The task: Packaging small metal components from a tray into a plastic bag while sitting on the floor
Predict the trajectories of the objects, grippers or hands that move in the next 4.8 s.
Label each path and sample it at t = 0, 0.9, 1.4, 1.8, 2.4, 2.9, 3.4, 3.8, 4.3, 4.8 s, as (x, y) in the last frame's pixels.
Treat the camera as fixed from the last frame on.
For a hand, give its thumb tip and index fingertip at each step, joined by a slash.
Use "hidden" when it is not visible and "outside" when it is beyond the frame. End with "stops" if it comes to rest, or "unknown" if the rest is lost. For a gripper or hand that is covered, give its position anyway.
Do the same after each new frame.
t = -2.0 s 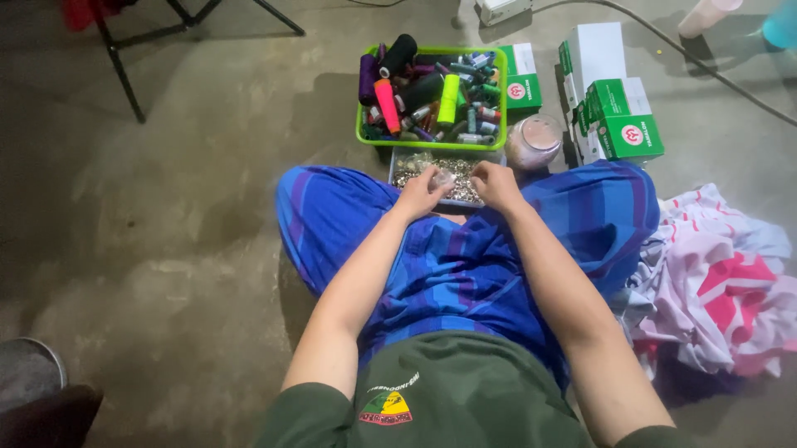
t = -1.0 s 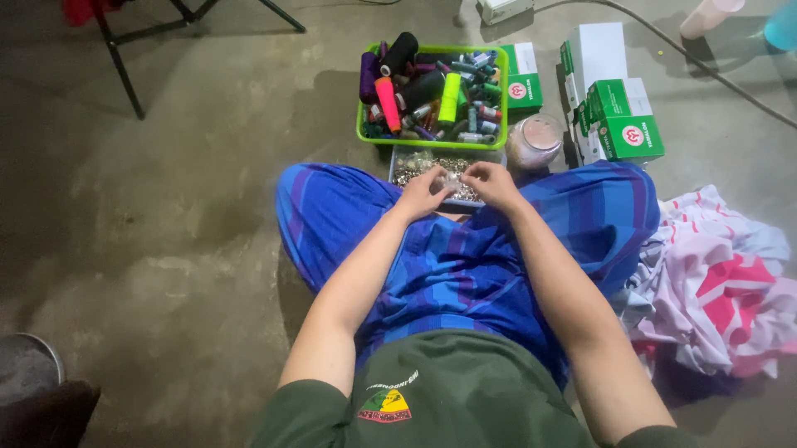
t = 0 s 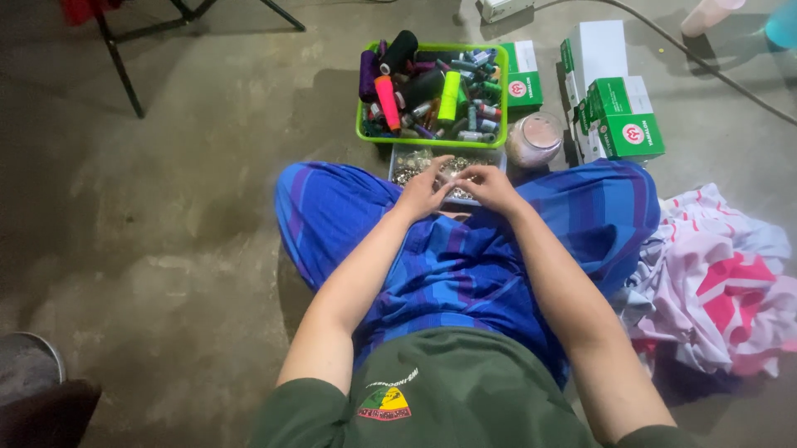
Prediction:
small clear plastic bag: (450, 180) (480, 164) (479, 161) (480, 161) (479, 161) (461, 172) (455, 176) (461, 174) (476, 160) (475, 161)
left hand: (454, 186)/(453, 162) (448, 164)/(446, 152) (441, 183)/(446, 175) (442, 181)/(441, 175) (442, 170)/(442, 165) (447, 170)/(446, 163) (453, 175)/(452, 174) (458, 172)/(456, 168) (452, 194)/(462, 187) (450, 193)/(456, 185)
right hand: (457, 182)/(455, 177) (471, 166)/(475, 162) (466, 172)/(479, 155) (469, 172)/(485, 153) (469, 167)/(483, 156) (457, 179)/(465, 169) (453, 186)/(454, 172) (455, 186)/(461, 169) (468, 166)/(477, 159) (467, 166)/(478, 163)

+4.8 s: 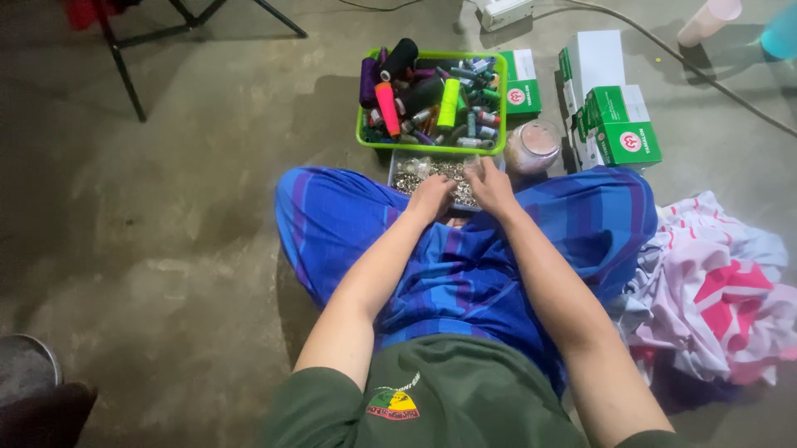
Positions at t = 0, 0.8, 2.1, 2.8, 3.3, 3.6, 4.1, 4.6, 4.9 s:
small clear plastic bag: (473, 165) (463, 175) (476, 166) (474, 165) (476, 165) (470, 172) (457, 180) stops
left hand: (449, 197)/(455, 190) (443, 175)/(445, 168) (458, 202)/(467, 190) (453, 199)/(452, 197) (445, 180)/(445, 177) (442, 169)/(441, 166) (455, 175)/(453, 175) stops
right hand: (465, 171)/(476, 168) (457, 185)/(466, 171) (463, 176)/(481, 164) (463, 177)/(478, 169) (468, 172)/(481, 169) (463, 179)/(475, 178) (456, 192)/(464, 189) stops

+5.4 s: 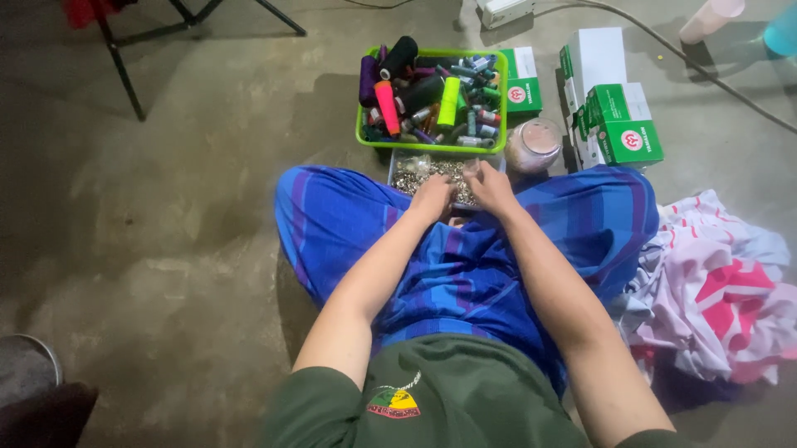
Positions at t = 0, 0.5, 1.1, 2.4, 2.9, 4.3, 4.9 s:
small clear plastic bag: (472, 169) (470, 170) (471, 169) (468, 169) (468, 169) (458, 179) (468, 175)
left hand: (451, 202)/(454, 194) (451, 196)/(447, 196) (444, 189)/(449, 178) (437, 192)/(443, 185) (436, 189)/(440, 185) (458, 176)/(459, 179) (431, 184)/(434, 180)

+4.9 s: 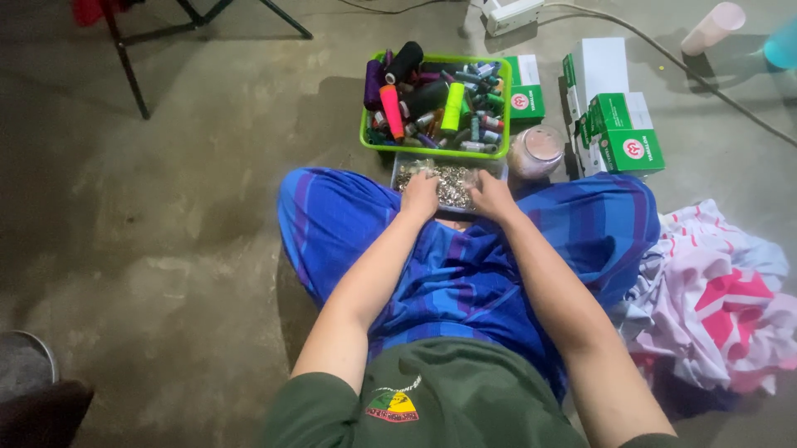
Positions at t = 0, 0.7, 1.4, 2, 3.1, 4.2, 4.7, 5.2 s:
left hand: (433, 189)/(437, 185) (442, 186)/(441, 185) (445, 172)/(444, 168) (461, 183)/(461, 186) (441, 196)/(442, 193) (433, 200)/(436, 193) (448, 184)/(448, 179) (460, 177)/(462, 172)
right hand: (468, 188)/(477, 183) (465, 198)/(472, 186) (452, 197)/(464, 189) (456, 198)/(464, 192) (465, 182)/(478, 179) (466, 184)/(478, 180) (455, 195)/(464, 191) (459, 189)/(463, 185)

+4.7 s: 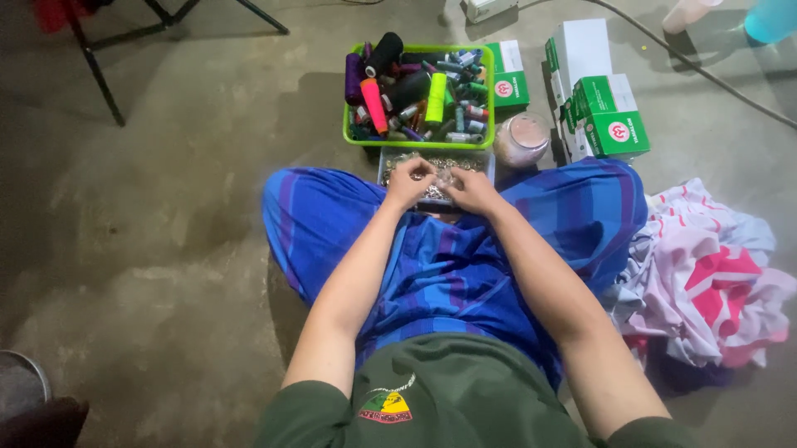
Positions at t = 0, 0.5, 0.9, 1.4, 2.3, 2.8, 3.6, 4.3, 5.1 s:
small clear plastic bag: (445, 178) (447, 176) (448, 175) (416, 161) (420, 162) (421, 165) (436, 179) (432, 174) (426, 172)
left hand: (435, 177)/(435, 173) (446, 170)/(447, 165) (439, 186)/(447, 166) (418, 166)/(420, 167) (422, 166)/(421, 169) (424, 172)/(422, 169) (438, 190)/(436, 173) (436, 181)/(433, 170) (435, 179)/(429, 170)
right hand: (442, 188)/(452, 184) (446, 182)/(450, 177) (441, 181)/(450, 160) (452, 192)/(460, 184) (454, 180)/(451, 175) (458, 172)/(454, 166) (445, 176)/(444, 169) (456, 168)/(458, 160) (458, 191)/(465, 188)

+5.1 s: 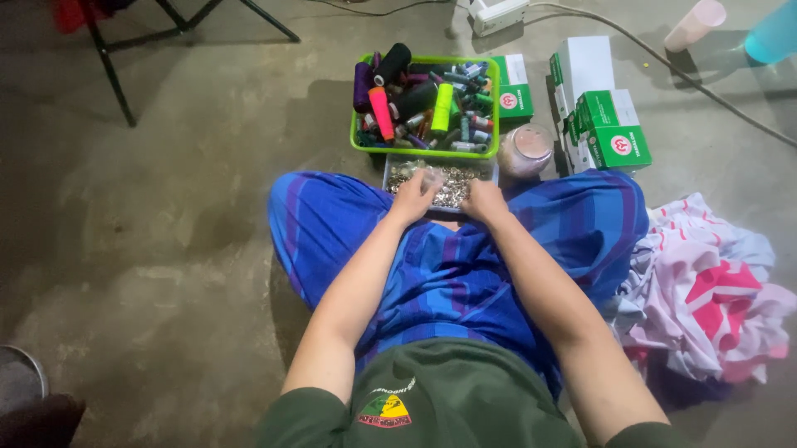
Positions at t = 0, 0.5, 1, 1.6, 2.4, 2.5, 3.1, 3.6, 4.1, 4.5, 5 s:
right hand: (462, 199)/(469, 197) (459, 202)/(462, 198) (465, 191)/(463, 185) (468, 184)/(467, 181) (458, 202)/(470, 197) (456, 202)/(469, 197) (456, 202)/(470, 192) (461, 198)/(460, 195) (466, 187)/(463, 182) stops

